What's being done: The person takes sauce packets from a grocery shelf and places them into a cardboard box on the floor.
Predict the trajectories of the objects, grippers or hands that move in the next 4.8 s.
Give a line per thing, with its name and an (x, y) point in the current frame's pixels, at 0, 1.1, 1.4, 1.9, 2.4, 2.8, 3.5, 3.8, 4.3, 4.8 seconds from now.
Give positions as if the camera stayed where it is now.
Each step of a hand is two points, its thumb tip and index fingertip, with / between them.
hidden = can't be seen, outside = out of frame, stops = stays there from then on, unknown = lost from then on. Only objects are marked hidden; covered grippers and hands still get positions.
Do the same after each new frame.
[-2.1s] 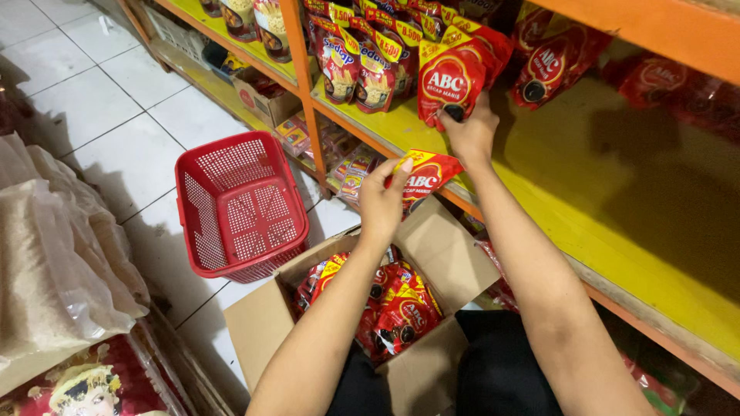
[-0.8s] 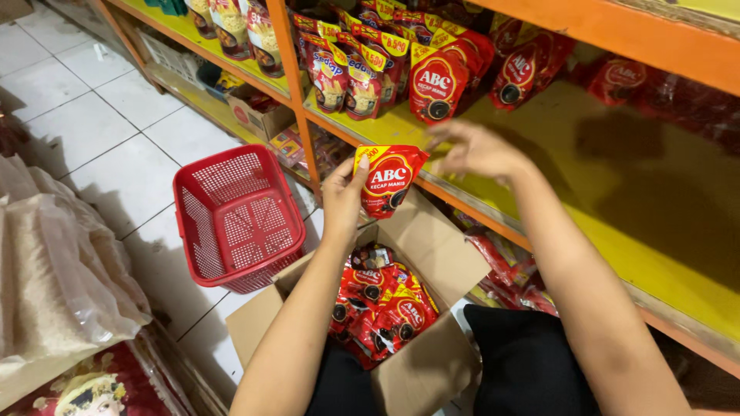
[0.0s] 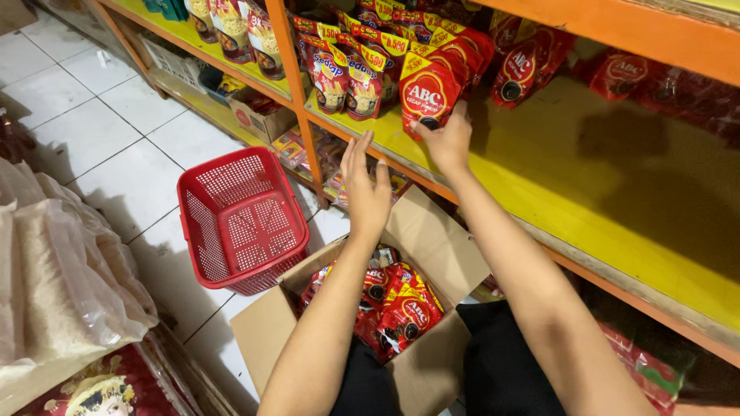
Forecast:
red ABC sauce pouch: (427, 101) (428, 84) (434, 81) (436, 89) hidden hidden hidden hidden hidden hidden
red ABC sauce pouch: hidden hidden hidden hidden hidden (369, 287) (369, 280) (363, 285) (333, 272) (344, 273)
left hand: (381, 162)/(368, 130) (410, 184)/(412, 159) (413, 185)/(414, 162) (414, 193)/(410, 163) (381, 233)/(368, 205) (352, 284)/(345, 263) (372, 296)/(362, 289) (358, 275)/(340, 267) (323, 252)/(320, 265) (337, 255)/(329, 266)
right hand: (415, 120)/(449, 100) (421, 127)/(404, 105) (427, 120)/(410, 96) (447, 130)/(415, 117) (387, 223)/(379, 209) (406, 297)/(397, 289) (384, 275)/(383, 268) (371, 267)/(371, 259) (348, 289)/(360, 284) (363, 268)/(363, 270)

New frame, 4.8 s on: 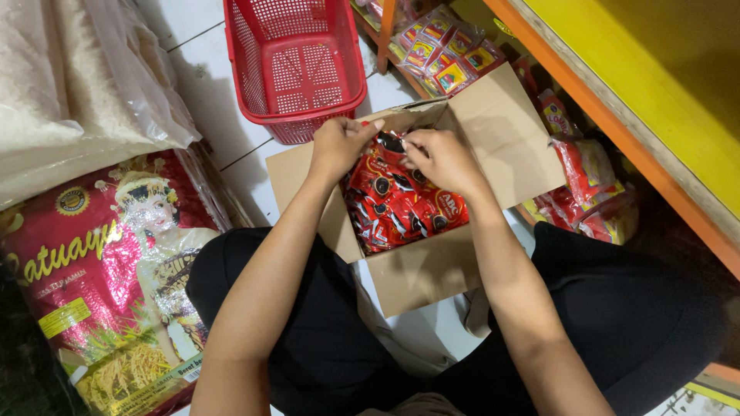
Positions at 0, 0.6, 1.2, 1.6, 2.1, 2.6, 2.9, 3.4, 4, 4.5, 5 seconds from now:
red ABC sauce pouch: (384, 147) (390, 137) (379, 135) (393, 140) (407, 129) (382, 126) (380, 131) (392, 133) (377, 151) (372, 140) (351, 137)
red ABC sauce pouch: hidden hidden hidden hidden (448, 203) (443, 205) (438, 198) (423, 139) (420, 133) (418, 86) (399, 70)
left hand: (379, 127)/(366, 138) (384, 120)/(377, 122) (369, 103)/(360, 108) (381, 115)/(375, 119) (389, 111)/(385, 98) (376, 105)/(378, 107) (374, 105)/(375, 108) (403, 134)/(402, 127) (388, 120)/(389, 116) (378, 85)/(378, 85) (361, 67)/(362, 67)
right hand: (406, 146)/(404, 150) (414, 133)/(408, 134) (413, 137)/(410, 134) (425, 121)/(403, 141) (412, 141)/(449, 76) (441, 194)/(433, 181) (435, 185)/(431, 179) (423, 134)/(416, 123) (447, 111)/(451, 102) (437, 50)/(466, 14) (410, 150)/(406, 113)

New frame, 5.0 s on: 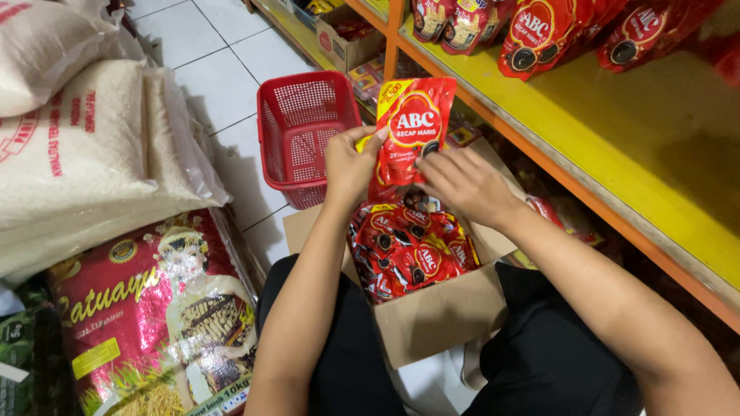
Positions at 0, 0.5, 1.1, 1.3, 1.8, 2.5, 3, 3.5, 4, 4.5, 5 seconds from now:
red ABC sauce pouch: (378, 179) (377, 170) (281, 217) (272, 221) (363, 148) (447, 111) (462, 113) (460, 110) (459, 111) (451, 109) (456, 115)
red ABC sauce pouch: (414, 128) (410, 114) (312, 184) (301, 184) (409, 108) (525, 39) (519, 28) (524, 20) (545, 11) (530, 16) outside
left hand: (385, 130)/(385, 131) (374, 116)/(374, 115) (286, 163)/(287, 162) (280, 156)/(280, 155) (361, 101)/(360, 103) (434, 90)/(432, 91) (450, 93)/(449, 94) (448, 97)/(446, 96) (445, 97)/(444, 97) (437, 88)/(438, 89) (444, 80)/(450, 83)
right hand: (423, 188)/(420, 159) (418, 181)/(409, 157) (356, 180)/(349, 175) (352, 168)/(338, 174) (448, 106)/(428, 117) (508, 73)/(541, 66) (503, 92)/(496, 50) (513, 88)/(490, 64) (527, 77)/(505, 55) (522, 85)/(507, 60) (470, 120)/(464, 128)

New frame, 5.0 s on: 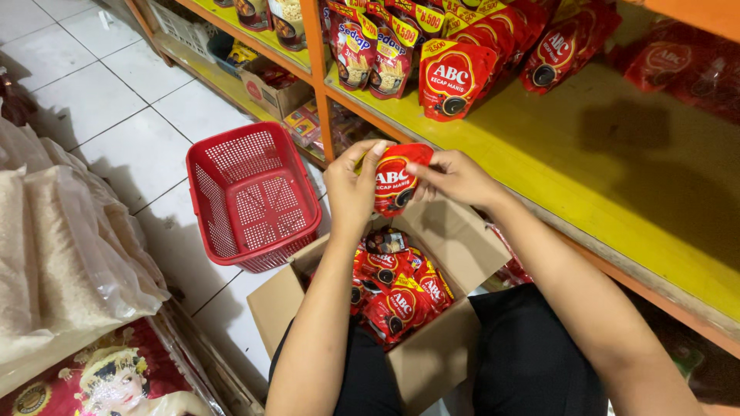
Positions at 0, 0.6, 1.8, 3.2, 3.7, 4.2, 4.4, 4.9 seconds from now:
red ABC sauce pouch: (397, 179) (435, 89) hidden hidden (442, 94) stops
red ABC sauce pouch: hidden hidden hidden (322, 214) (315, 212) (318, 196) (337, 195) (413, 197)
red ABC sauce pouch: hidden hidden hidden (366, 274) (364, 272) (356, 272) (381, 260) (464, 190)
left hand: (377, 142)/(385, 141) (402, 156)/(386, 133) (377, 209)/(370, 184) (314, 220)/(311, 228) (301, 214)/(301, 208) (297, 194)/(300, 185) (316, 189)/(314, 182) (419, 170)/(416, 163)
right hand: (414, 170)/(410, 176) (439, 106)/(452, 102) (417, 179)/(433, 179) (373, 234)/(370, 223) (370, 276)/(377, 249) (358, 271)/(358, 257) (376, 250)/(375, 238) (469, 152)/(475, 146)

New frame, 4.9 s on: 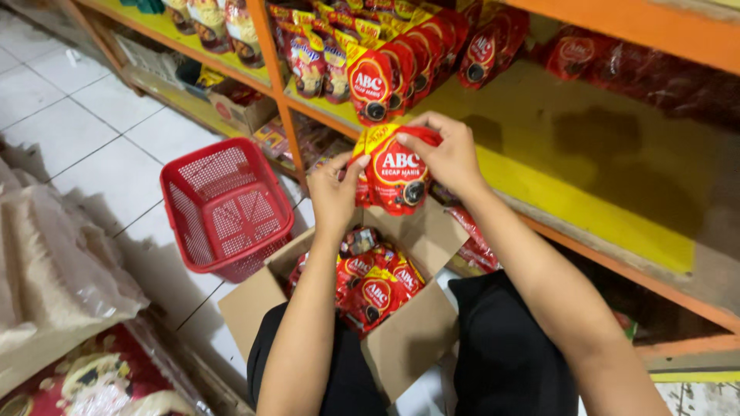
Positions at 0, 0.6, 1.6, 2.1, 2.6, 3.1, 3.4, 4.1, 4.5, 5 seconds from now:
red ABC sauce pouch: (361, 183) (378, 139) (368, 138) (371, 138) (375, 141) (371, 142) (369, 142) (423, 105) (435, 98) (433, 94)
red ABC sauce pouch: (399, 169) (430, 115) (445, 90) (447, 97) (444, 98) (449, 85) (446, 87) (447, 76) stops
left hand: (362, 158)/(360, 153) (359, 147)/(357, 144) (355, 150)/(351, 149) (357, 150)/(355, 149) (358, 153)/(355, 151) (356, 154)/(354, 152) (354, 153)/(351, 151) (360, 149)/(372, 144) (365, 150)/(380, 152) (370, 152)/(387, 156)
right hand: (401, 137)/(407, 132) (443, 94)/(447, 85) (438, 103)/(474, 88) (472, 83)/(468, 88) (448, 125)/(430, 86) (450, 133)/(422, 109) (440, 137)/(418, 111) (451, 109)/(443, 112) (432, 123)/(476, 88) (435, 128)/(417, 90)

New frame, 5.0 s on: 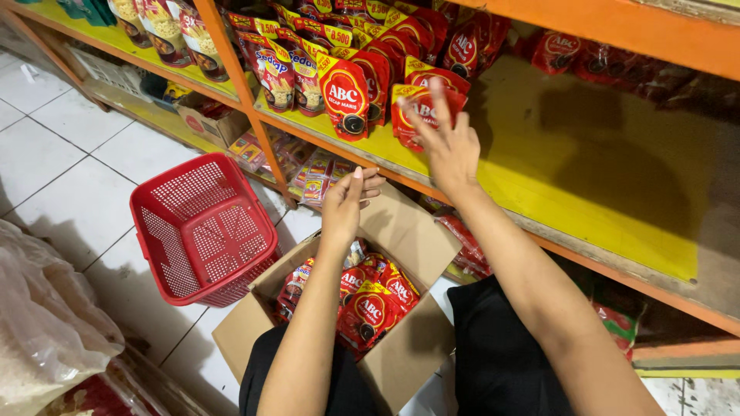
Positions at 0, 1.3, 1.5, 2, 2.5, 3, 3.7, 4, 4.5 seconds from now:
red ABC sauce pouch: (424, 117) (432, 129) stops
red ABC sauce pouch: hidden hidden hidden (359, 275) (350, 280) (322, 258) (304, 239) (300, 242) (315, 241)
red ABC sauce pouch: hidden hidden hidden hidden hidden (365, 279) (364, 284) (362, 279) (350, 282)
left hand: (356, 170)/(375, 170) (353, 184)/(367, 183) (339, 204)/(349, 199) (297, 253)/(300, 247) (336, 279)/(326, 259) (315, 259)/(309, 253) (273, 238)/(291, 235) (274, 245)/(288, 242) (294, 251)/(299, 230)
right hand: (425, 136)/(403, 98) (421, 143)/(404, 120) (386, 201)/(367, 178) (376, 288)/(359, 283) (377, 292)/(369, 289) (359, 243)/(359, 241) (377, 281)/(384, 254) (375, 278)/(376, 252) (358, 269)/(361, 259)

